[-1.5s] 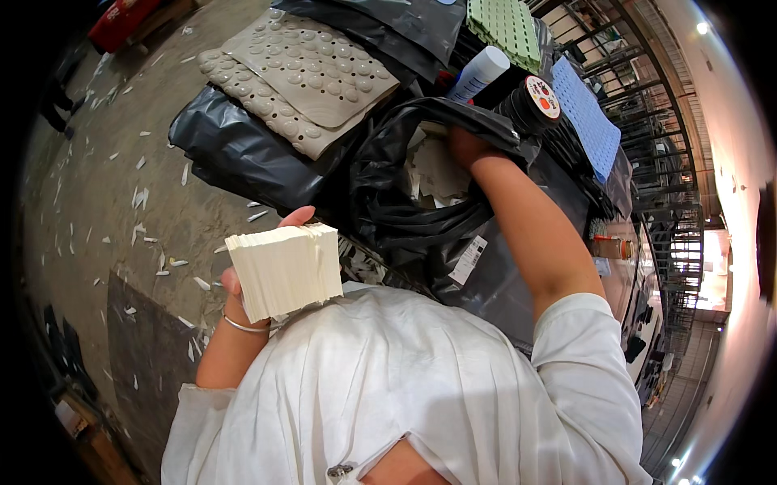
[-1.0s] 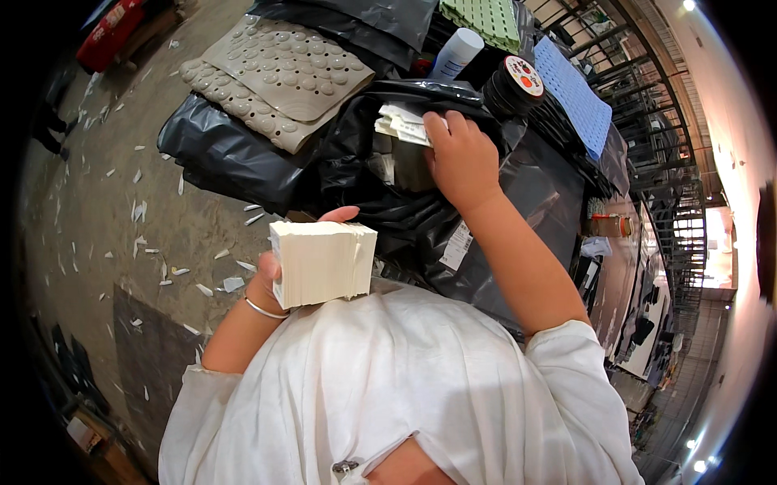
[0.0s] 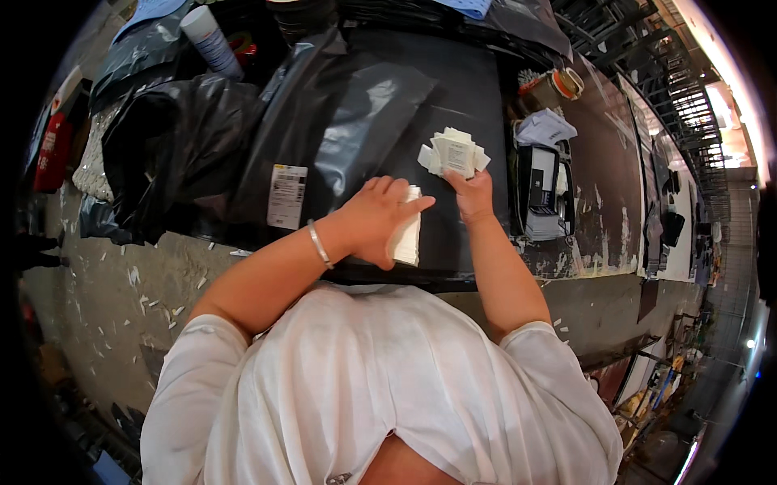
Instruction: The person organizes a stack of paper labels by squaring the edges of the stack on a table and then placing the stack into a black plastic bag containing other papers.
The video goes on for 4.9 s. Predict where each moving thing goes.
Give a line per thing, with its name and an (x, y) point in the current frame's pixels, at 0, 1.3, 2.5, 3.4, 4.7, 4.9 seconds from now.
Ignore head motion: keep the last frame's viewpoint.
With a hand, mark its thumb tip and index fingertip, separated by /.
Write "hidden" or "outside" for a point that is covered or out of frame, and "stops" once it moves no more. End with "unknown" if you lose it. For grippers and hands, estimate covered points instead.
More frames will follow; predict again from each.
loose bunch of paper labels: (454, 154) (427, 177) (416, 171) (413, 168) (415, 173) (418, 173)
left hand: (385, 260)/(428, 200) (405, 248)/(430, 201) (403, 257)/(423, 196) (395, 250)/(424, 196) (393, 259)/(430, 191) (393, 258)/(432, 190)
right hand: (444, 172)/(450, 156) (436, 197)/(438, 173) (435, 192)/(436, 184) (424, 181)/(430, 172) (435, 191)/(429, 173) (435, 191)/(429, 174)

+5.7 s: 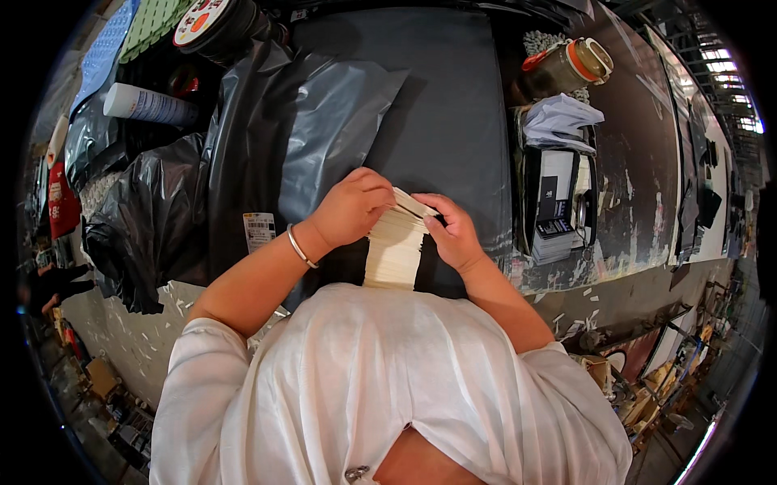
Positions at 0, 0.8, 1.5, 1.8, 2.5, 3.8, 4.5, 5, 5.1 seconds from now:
left hand: (384, 204)/(391, 199) (391, 195)/(390, 189) (391, 203)/(393, 180) (385, 208)/(384, 177) (390, 221)/(383, 180) (388, 209)/(394, 189) (379, 198)/(392, 174) (369, 219)/(379, 174) (373, 227)/(377, 175)
right hand: (426, 219)/(416, 198) (417, 220)/(420, 209) (417, 214)/(417, 210) (412, 206)/(408, 190) (416, 219)/(409, 188) (419, 215)/(424, 210) (415, 218)/(415, 182) (441, 231)/(434, 185) (435, 235)/(430, 186)

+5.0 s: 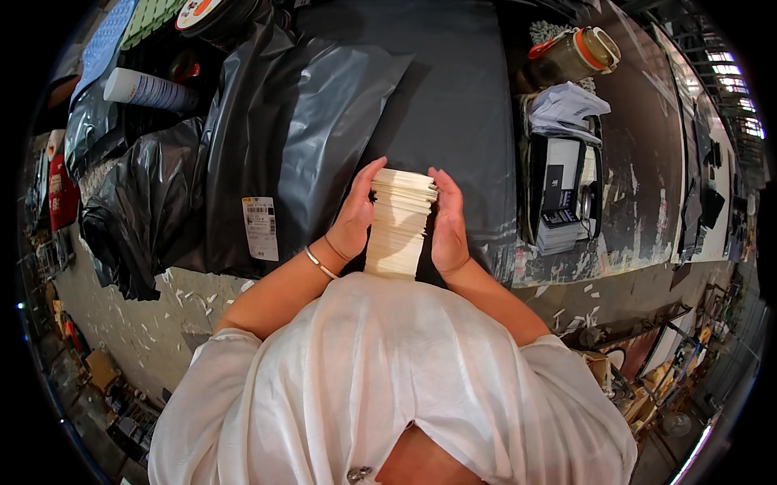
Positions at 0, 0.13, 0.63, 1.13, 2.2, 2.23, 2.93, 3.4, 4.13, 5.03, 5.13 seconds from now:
left hand: (370, 204)/(382, 160) (375, 212)/(379, 160) (373, 207)/(381, 161) (374, 221)/(382, 163) (395, 218)/(388, 161) (402, 220)/(396, 162) (393, 225)/(400, 181) (395, 215)/(405, 173) (396, 235)/(410, 178) (374, 282)/(412, 200) (375, 282)/(414, 200)
right hand: (444, 217)/(437, 171) (438, 221)/(433, 173) (436, 216)/(438, 168) (435, 224)/(439, 172) (401, 239)/(428, 181) (393, 243)/(420, 184) (393, 261)/(406, 208) (402, 267)/(406, 218) (407, 288)/(404, 231) (400, 280)/(395, 239) (401, 278)/(397, 237)

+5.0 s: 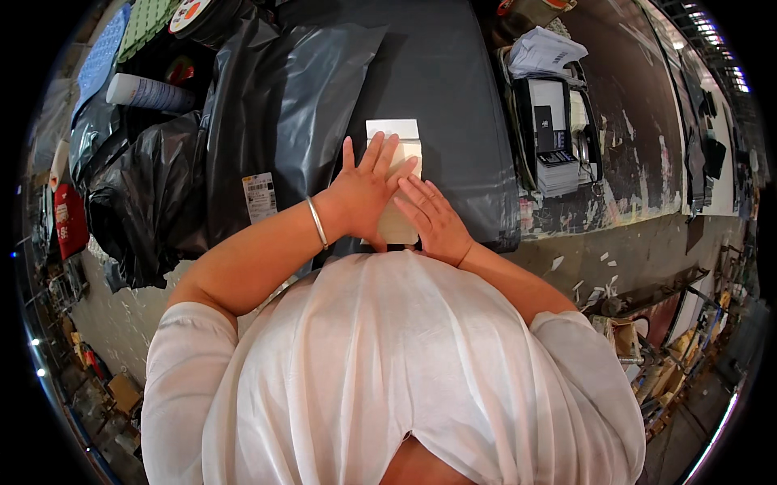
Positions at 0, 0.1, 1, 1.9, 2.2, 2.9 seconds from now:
single white paper label: (392, 129) (392, 129) (392, 129) (387, 139) (381, 145) hidden
left hand: (378, 247)/(407, 160) (379, 247)/(408, 160) (386, 240)/(396, 179) (392, 237)/(398, 179) (391, 233)/(399, 177) (391, 239)/(412, 174)
right hand: (405, 244)/(393, 199) (406, 243)/(395, 196) (409, 161)/(407, 142) (406, 131)/(403, 125) (402, 155)/(397, 140) (401, 150)/(393, 127)

